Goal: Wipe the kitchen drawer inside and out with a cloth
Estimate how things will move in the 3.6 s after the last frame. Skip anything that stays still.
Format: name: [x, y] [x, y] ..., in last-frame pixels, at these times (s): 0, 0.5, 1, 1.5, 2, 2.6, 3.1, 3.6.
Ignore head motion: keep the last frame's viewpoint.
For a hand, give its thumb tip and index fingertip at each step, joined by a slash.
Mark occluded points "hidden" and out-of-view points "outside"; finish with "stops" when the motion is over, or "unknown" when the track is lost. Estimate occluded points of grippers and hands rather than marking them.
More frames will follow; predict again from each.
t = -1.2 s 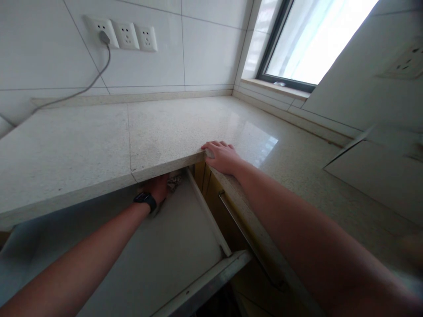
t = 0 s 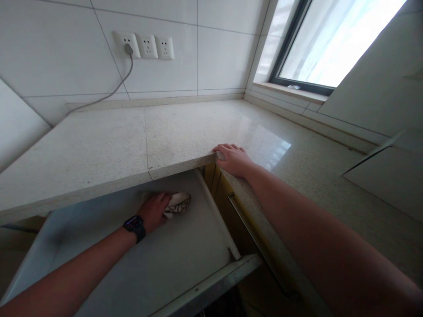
beige patterned cloth: [176, 204] [199, 248] [179, 204] [155, 183] hidden hidden [190, 182] [207, 177]
left hand: [166, 216]/[175, 198] [188, 261]/[203, 231] [170, 214]/[174, 197] [160, 182]/[156, 173] [164, 174]/[157, 169] [184, 169]/[180, 161] [189, 191]/[187, 178] [200, 182]/[202, 171]

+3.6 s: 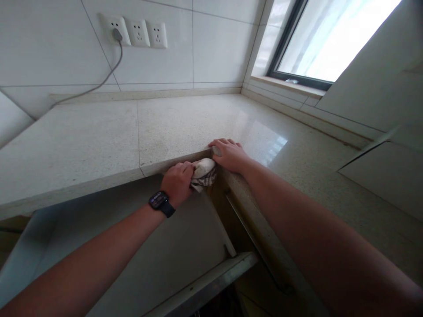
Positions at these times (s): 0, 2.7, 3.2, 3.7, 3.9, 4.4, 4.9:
beige patterned cloth: [203, 173] hidden [215, 197] [217, 189] [216, 190] [209, 187] [204, 202]

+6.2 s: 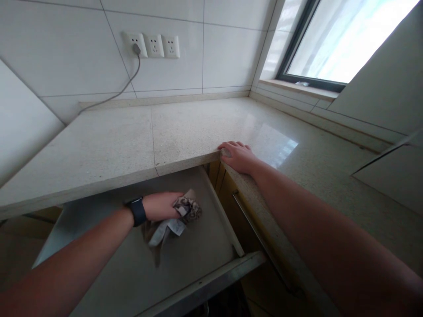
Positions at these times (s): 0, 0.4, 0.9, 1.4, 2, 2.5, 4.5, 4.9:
beige patterned cloth: [174, 222] [170, 229] [184, 218] [184, 181] [189, 174] [204, 214] hidden [195, 186]
left hand: [188, 217]/[187, 210] [177, 213]/[180, 206] [196, 251]/[190, 207] [182, 192]/[182, 174] [188, 183]/[188, 167] [196, 227]/[208, 207] unknown

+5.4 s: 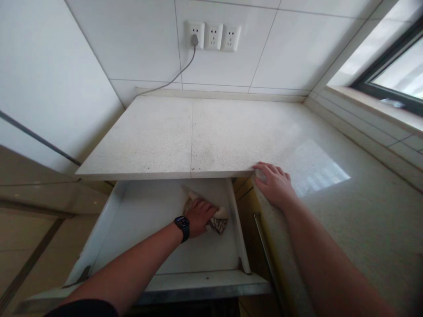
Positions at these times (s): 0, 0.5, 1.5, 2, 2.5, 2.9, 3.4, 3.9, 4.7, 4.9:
beige patterned cloth: [214, 217] [172, 241] [232, 259] [174, 270] [205, 269] [233, 268] [156, 273] [212, 265] [237, 268] [222, 263]
left hand: [205, 226]/[217, 211] [156, 248]/[176, 230] [235, 264]/[234, 253] [182, 272]/[188, 263] unknown

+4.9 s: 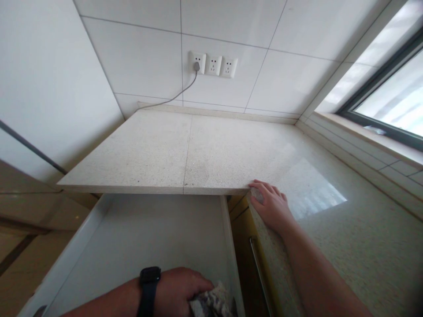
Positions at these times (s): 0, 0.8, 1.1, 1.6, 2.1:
beige patterned cloth: [211, 303] [186, 304] [176, 304] [155, 263] [193, 212]

